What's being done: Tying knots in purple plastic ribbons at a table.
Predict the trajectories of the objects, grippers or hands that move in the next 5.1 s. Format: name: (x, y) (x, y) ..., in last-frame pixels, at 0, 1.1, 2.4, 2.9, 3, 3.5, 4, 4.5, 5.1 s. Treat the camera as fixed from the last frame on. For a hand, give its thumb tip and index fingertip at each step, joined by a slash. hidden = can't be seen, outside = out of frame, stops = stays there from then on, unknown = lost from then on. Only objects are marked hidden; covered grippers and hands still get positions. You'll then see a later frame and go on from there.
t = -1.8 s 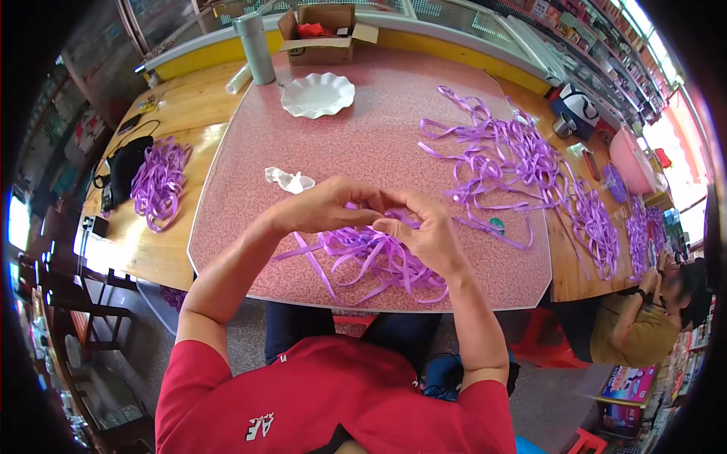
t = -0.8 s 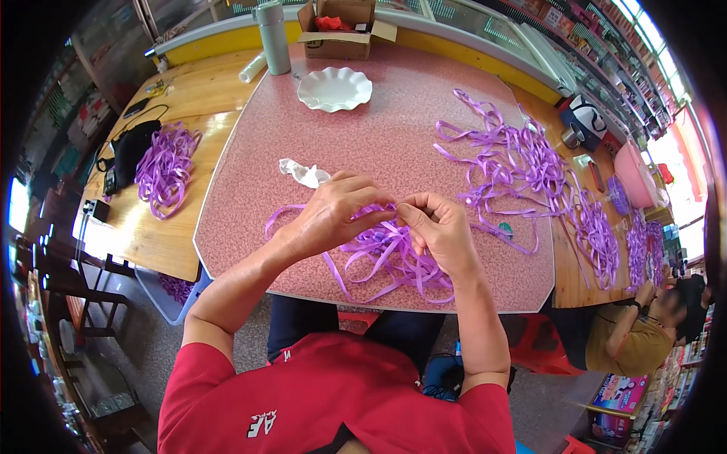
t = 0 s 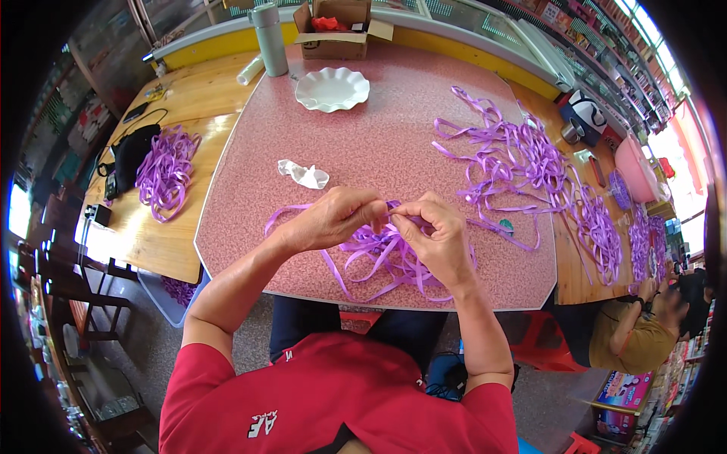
purple plastic ribbon: (391, 208) (406, 208) (404, 209) (405, 207) (404, 208) (405, 207) (411, 204) stops
left hand: (384, 214)/(382, 218) (396, 216)/(391, 215) (398, 202)/(404, 202) (405, 209)/(404, 206) (405, 212)/(403, 207) (400, 210)/(399, 199) (406, 207)/(402, 200) (409, 205)/(404, 199) (408, 208)/(411, 197)
right hand: (396, 219)/(398, 214) (426, 199)/(424, 195) (415, 215)/(416, 205) (414, 211)/(418, 205) (414, 211)/(418, 208) (416, 206)/(412, 205) (424, 204)/(418, 207) stops

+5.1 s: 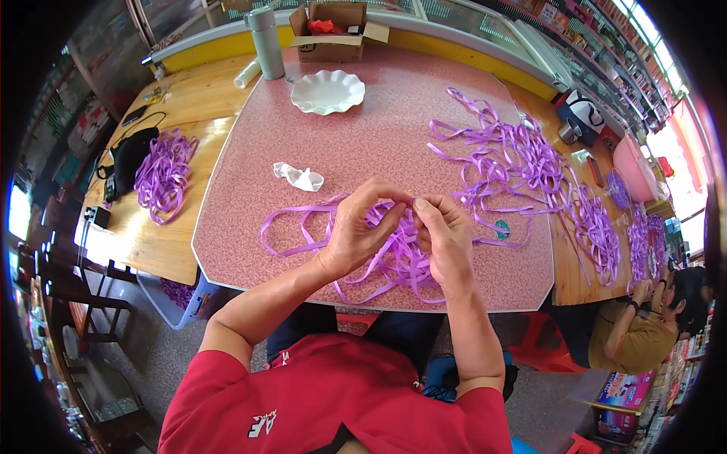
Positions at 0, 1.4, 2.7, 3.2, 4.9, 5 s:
purple plastic ribbon: (407, 208) (405, 213) (365, 263) hidden hidden hidden
purple plastic ribbon: (507, 244) (507, 244) (507, 244) (481, 238) (413, 201) (415, 200)
left hand: (401, 210)/(404, 198) (401, 219)/(398, 210) (352, 266)/(349, 264) (337, 255)/(334, 247) (245, 136)/(233, 119) (251, 132)/(237, 113)
right hand: (421, 201)/(415, 204) (414, 218)/(414, 216) (385, 268)/(384, 264) (478, 242)/(479, 232) (547, 240)/(544, 234) (546, 241)/(543, 233)

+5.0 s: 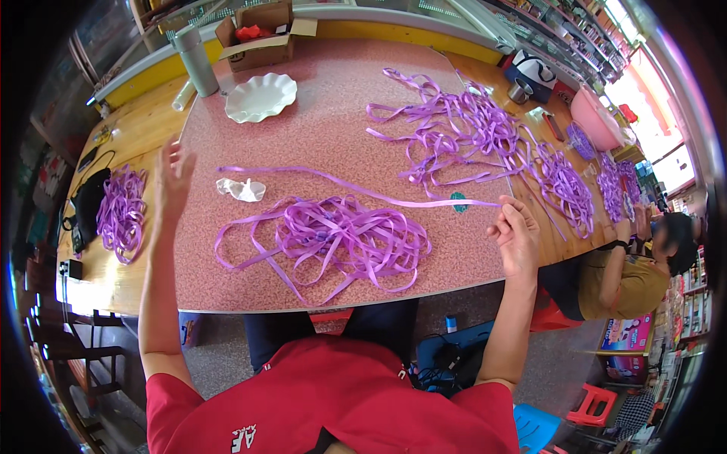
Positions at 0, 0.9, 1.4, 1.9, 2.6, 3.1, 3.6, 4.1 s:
purple plastic ribbon: (361, 190) (410, 187) (413, 228) (356, 221) stops
left hand: (190, 154)/(175, 138) (279, 133)/(303, 128) (318, 168)/(342, 172) (370, 229)/(372, 224) (367, 222)/(375, 211) (370, 230)/(373, 223) (364, 223)/(366, 214) (364, 225)/(370, 218)
right hand: (508, 207)/(504, 199) (547, 251)/(542, 239) (547, 224)/(540, 211) (374, 219)/(370, 211) (388, 221)/(385, 205) (385, 222)/(385, 215) (381, 215)/(380, 210) (383, 223)/(379, 212)

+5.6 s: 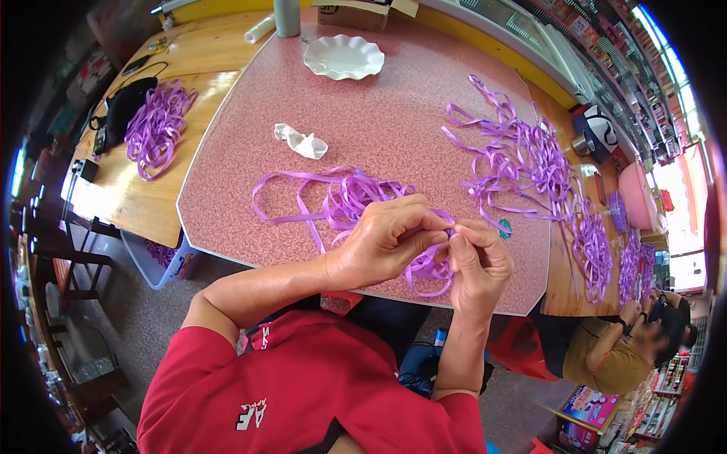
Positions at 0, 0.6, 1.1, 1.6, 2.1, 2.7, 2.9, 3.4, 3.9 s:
purple plastic ribbon: (449, 232) (442, 232) (441, 233) (438, 242) (439, 243) (438, 245) (435, 238) (429, 231) (426, 240)
left hand: (441, 240)/(447, 228) (431, 239)/(443, 223) (432, 241)/(435, 226) (431, 250)/(430, 240) (427, 251)/(426, 240) (423, 258)/(422, 247) (425, 250)/(423, 241) (419, 240)/(415, 233) (420, 246)/(413, 245)
right hand: (454, 240)/(458, 231) (450, 235)/(452, 225) (448, 239)/(452, 230) (444, 248)/(451, 237) (446, 249)/(451, 241) (443, 253)/(444, 247) (441, 246)/(443, 239) (431, 235)/(431, 222) (430, 242)/(429, 231)

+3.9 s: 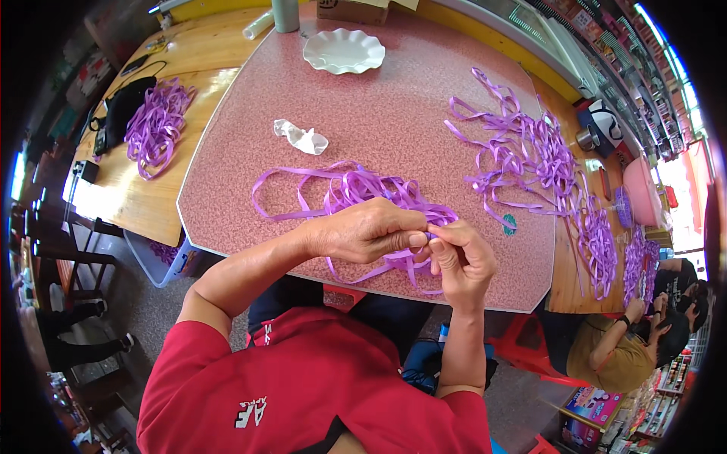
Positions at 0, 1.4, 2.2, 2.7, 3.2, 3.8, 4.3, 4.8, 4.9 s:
purple plastic ribbon: (429, 237) (444, 234) (445, 231) (442, 242) (433, 249) (427, 231) (430, 240) (425, 218) (423, 218)
left hand: (424, 244)/(416, 243) (433, 223)/(440, 244) (438, 233)/(431, 240) (433, 241)/(435, 252) (432, 239)/(431, 243) (428, 209)/(430, 234) (429, 217)/(432, 240) (430, 182)/(433, 211) (427, 186)/(420, 215)
right hand: (434, 240)/(433, 229) (448, 238)/(447, 226) (445, 237)/(453, 228) (443, 244)/(445, 233) (439, 240)/(444, 231) (430, 221)/(438, 214) (431, 231)/(436, 228) (430, 202)/(433, 195) (432, 202)/(434, 194)

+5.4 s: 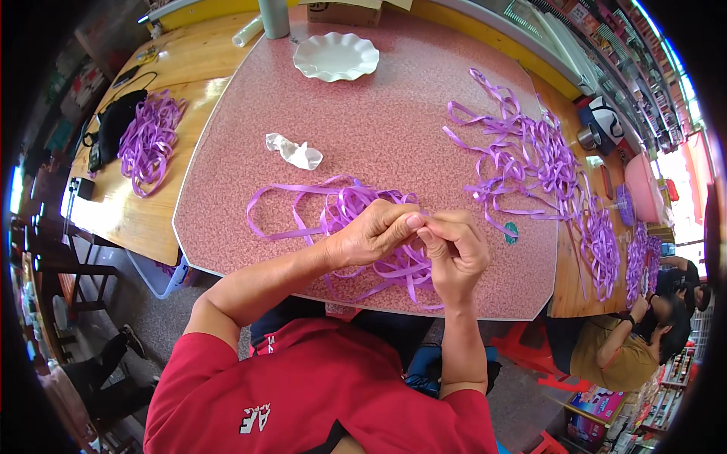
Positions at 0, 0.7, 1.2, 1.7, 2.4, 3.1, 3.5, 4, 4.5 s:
purple plastic ribbon: (418, 241) (424, 219) (425, 224) (425, 226) (424, 213) (429, 222) (401, 204) hidden hidden
purple plastic ribbon: hidden hidden hidden hidden hidden hidden (479, 193) (495, 194) (525, 204)
left hand: (422, 219)/(421, 236) (412, 196)/(417, 228) (417, 219)/(418, 233) (421, 227)/(412, 232) (413, 196)/(419, 221) (422, 226)/(429, 221) (410, 203)/(406, 198) (413, 205)/(409, 200) (476, 212)/(481, 198)
right hand: (418, 229)/(425, 224) (424, 220)/(433, 211) (427, 232)/(432, 224) (422, 240)/(429, 230) (427, 218)/(433, 210) (434, 229)/(441, 219) (517, 217)/(522, 211) (493, 203)/(500, 199) (562, 170)/(551, 166)

